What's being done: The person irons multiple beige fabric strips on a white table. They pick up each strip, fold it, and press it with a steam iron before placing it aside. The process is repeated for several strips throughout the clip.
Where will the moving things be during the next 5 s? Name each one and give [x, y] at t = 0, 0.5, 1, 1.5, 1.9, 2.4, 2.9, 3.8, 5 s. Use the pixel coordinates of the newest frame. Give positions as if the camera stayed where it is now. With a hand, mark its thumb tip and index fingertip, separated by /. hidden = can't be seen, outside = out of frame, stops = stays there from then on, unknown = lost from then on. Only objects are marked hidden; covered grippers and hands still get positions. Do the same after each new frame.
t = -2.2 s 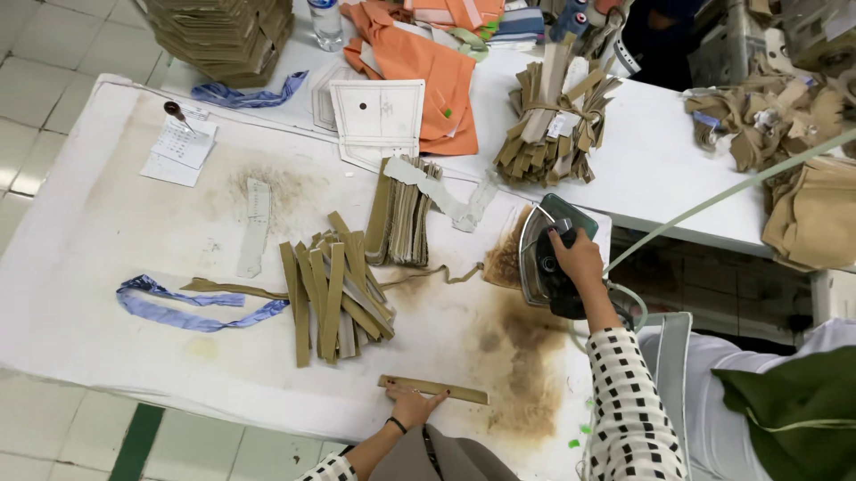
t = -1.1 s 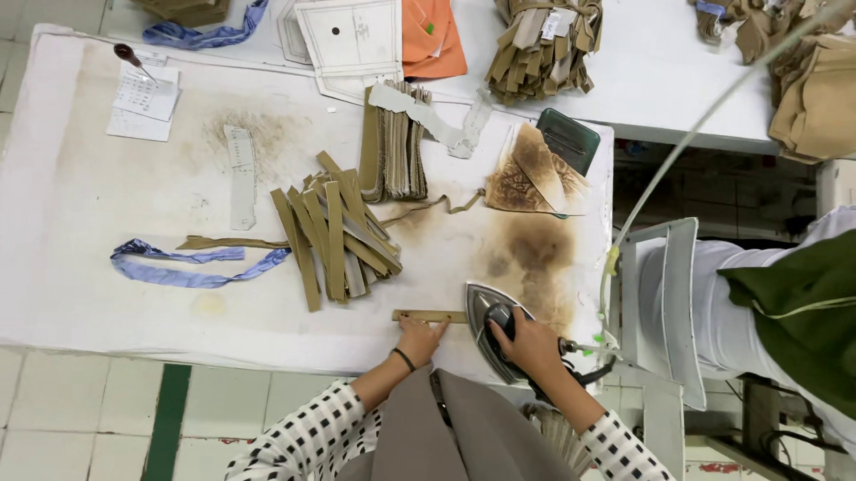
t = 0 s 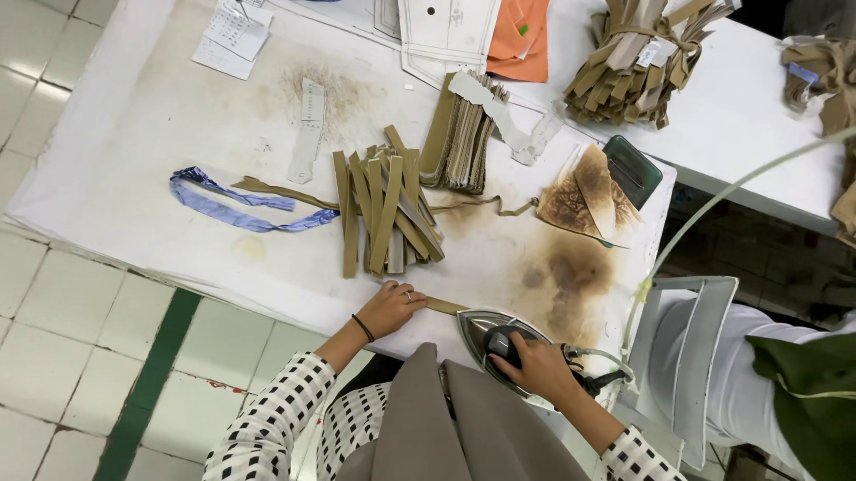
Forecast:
black steam iron: [506, 349] [475, 332] [439, 307] [525, 352] [447, 314] [569, 353] [606, 219] [608, 201] [608, 201]
folded khaki fabric strip: [449, 307] [427, 299] [446, 304] [464, 310] [464, 310] [464, 310] [472, 318] [383, 215] hidden
left hand: [409, 304]/[425, 302] [401, 302]/[414, 300] [355, 305]/[370, 294] [327, 324]/[335, 312] [369, 320]/[379, 308] [410, 320]/[417, 307] [445, 318]/[448, 293] [415, 271]/[416, 264] [292, 237]/[297, 226]
right hand: [494, 359]/[514, 343] [465, 349]/[483, 330] [424, 313]/[442, 294] [517, 366]/[537, 351] [432, 323]/[452, 305] [570, 351]/[590, 345] [634, 184]/[645, 202] [482, 253]/[484, 248] [429, 145]/[428, 140]

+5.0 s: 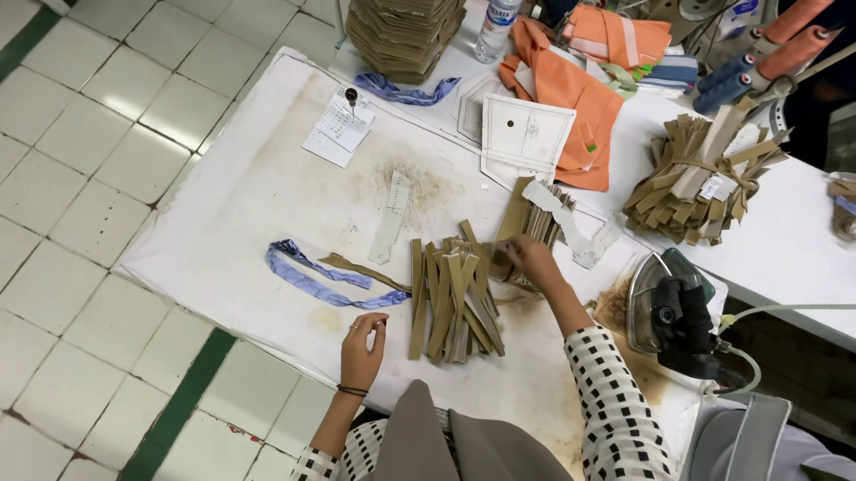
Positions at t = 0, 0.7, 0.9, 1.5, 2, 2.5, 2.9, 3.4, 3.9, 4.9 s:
khaki fabric strip: hidden hidden hidden hidden hidden hidden hidden [452, 394] [480, 408] [550, 398]
wide beige fabric strips: [512, 224] [492, 372] [453, 392] [440, 391] [441, 388] [443, 387] [440, 387] stops
left hand: [381, 326]/[388, 318] [477, 402]/[474, 374] [429, 408]/[431, 390] [433, 407]/[435, 401] [433, 395]/[433, 393] [429, 398]/[433, 397] [438, 404]/[437, 398] [437, 394]/[438, 389] [437, 406]/[442, 403] [513, 383]/[510, 374]
right hand: [508, 250]/[507, 244] [552, 343]/[542, 339] [506, 384]/[498, 385] [477, 407]/[474, 404] [473, 409]/[474, 405] [475, 403]/[473, 403] [472, 398]/[471, 398] [469, 398]/[468, 392] [524, 400]/[519, 397] [587, 417]/[585, 410]

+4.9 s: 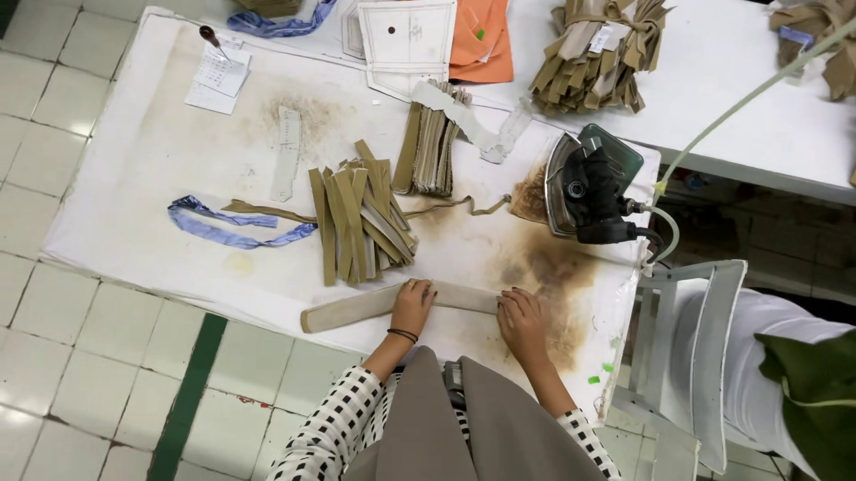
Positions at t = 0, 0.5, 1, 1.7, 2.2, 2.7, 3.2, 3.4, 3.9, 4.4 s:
khaki fabric strip: [467, 298] [463, 298] [487, 302] [455, 298] [459, 298] [479, 301] stops
right hand: [502, 306]/[497, 300] [477, 310]/[473, 304] [439, 297]/[432, 287] [460, 293]/[466, 291] [475, 299]/[483, 294] [523, 316]/[529, 313] [525, 315]/[531, 318] [526, 313]/[530, 318] [526, 312]/[531, 316] [527, 309]/[537, 316]

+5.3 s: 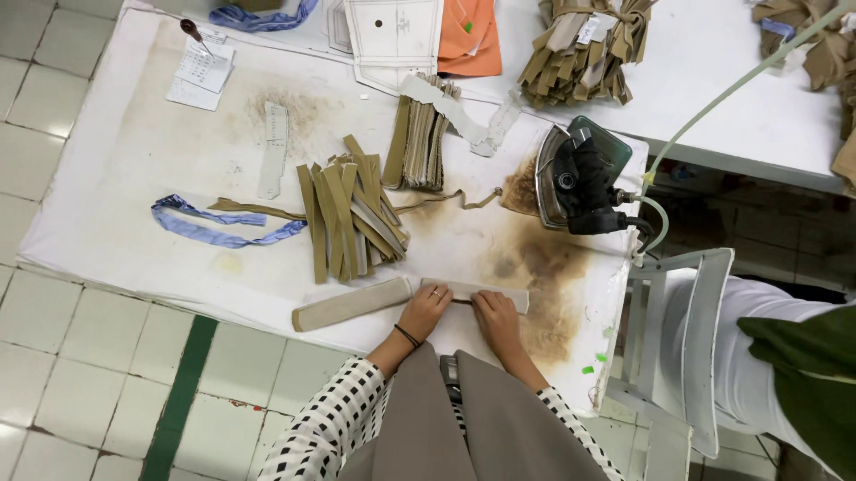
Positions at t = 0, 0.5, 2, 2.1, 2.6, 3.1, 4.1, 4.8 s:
left hand: [448, 298]/[451, 293] [428, 289]/[427, 287] [443, 311]/[450, 294] [441, 303]/[449, 294] [441, 299]/[445, 293] [426, 286]/[427, 285] [424, 287]/[415, 279] [424, 284]/[417, 278]
right hand: [475, 304]/[472, 298] [518, 298]/[521, 299] [513, 316]/[515, 301] [514, 313]/[516, 303] [476, 314]/[484, 297] [509, 297]/[507, 295] [524, 295]/[526, 296] [519, 296]/[526, 298]

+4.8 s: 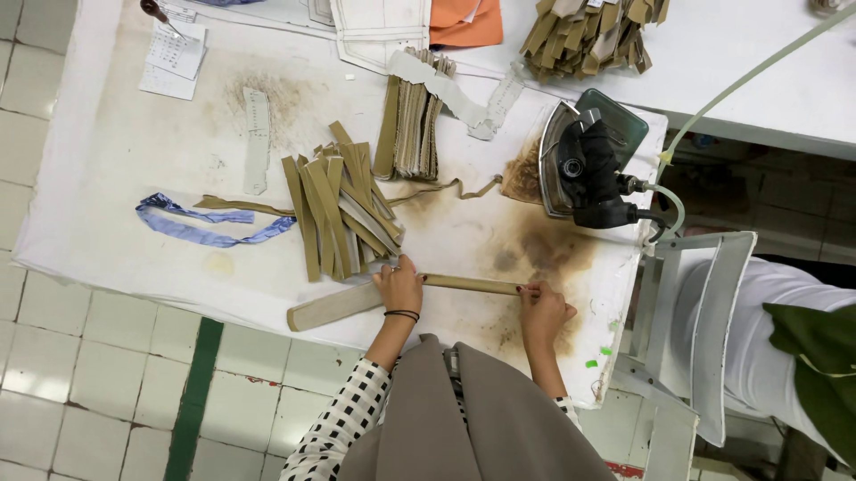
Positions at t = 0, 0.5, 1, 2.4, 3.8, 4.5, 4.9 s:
black steam iron: [579, 166] [579, 166] [579, 166] [574, 171] [523, 316] [502, 320] [482, 316]
khaki fabric strip: [472, 285] [475, 285] [472, 284] [476, 287] [469, 283] [446, 281] [437, 280]
left hand: [419, 279]/[412, 274] [434, 292]/[433, 281] [447, 309]/[473, 285] [467, 311]/[484, 285] [433, 295]/[446, 282] [415, 285]/[426, 286] [411, 290]/[419, 284]
right hand: [519, 290]/[526, 292] [523, 293]/[519, 291] [499, 313]/[504, 292] [572, 119]/[592, 136] [502, 308]/[529, 300] [479, 326]/[496, 310] [462, 330]/[477, 309]

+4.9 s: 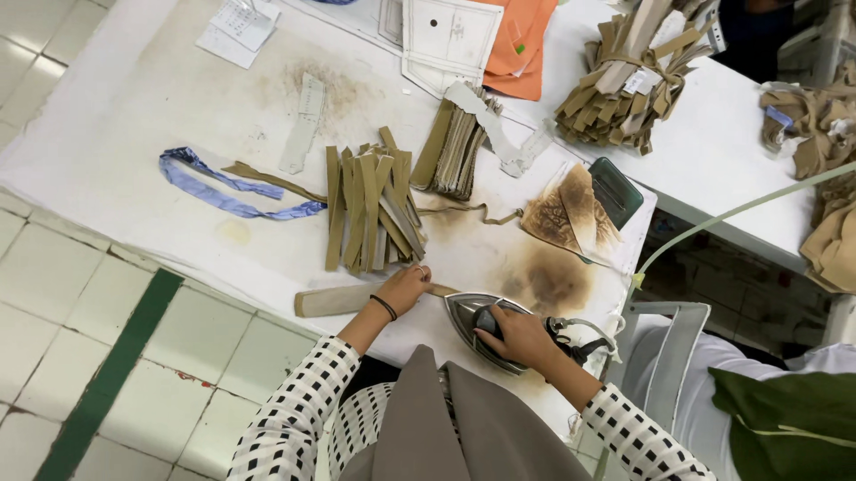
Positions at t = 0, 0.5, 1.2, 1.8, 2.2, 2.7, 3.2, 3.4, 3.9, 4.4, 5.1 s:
black steam iron: [490, 329] [471, 310] [466, 310] [560, 338] [586, 317] [577, 219] [584, 222] stops
khaki fabric strip: [443, 291] hidden hidden [484, 300] [486, 299] [483, 302] [483, 302] [479, 306] [463, 325] [501, 292] [494, 351]
narrow grey-beige strip: hidden hidden hidden hidden hidden hidden hidden hidden hidden [436, 281] [349, 268]
left hand: [417, 296]/[427, 292] [399, 286]/[416, 279] [375, 321]/[387, 309] [415, 306]/[424, 301] [431, 290]/[439, 283] [432, 290]/[433, 285] [432, 290]/[428, 288] [446, 307]/[439, 301] [455, 299]/[456, 297] [400, 271]/[395, 266] [475, 328]/[466, 317]
right hand: [479, 335]/[493, 319] [457, 310]/[469, 295] [452, 309]/[469, 298] [556, 322]/[576, 325] [603, 285]/[620, 293] [583, 189]/[616, 176] [454, 286]/[453, 287] [455, 292]/[451, 293] [462, 296]/[458, 292] [525, 296]/[520, 294] [529, 346]/[521, 327]

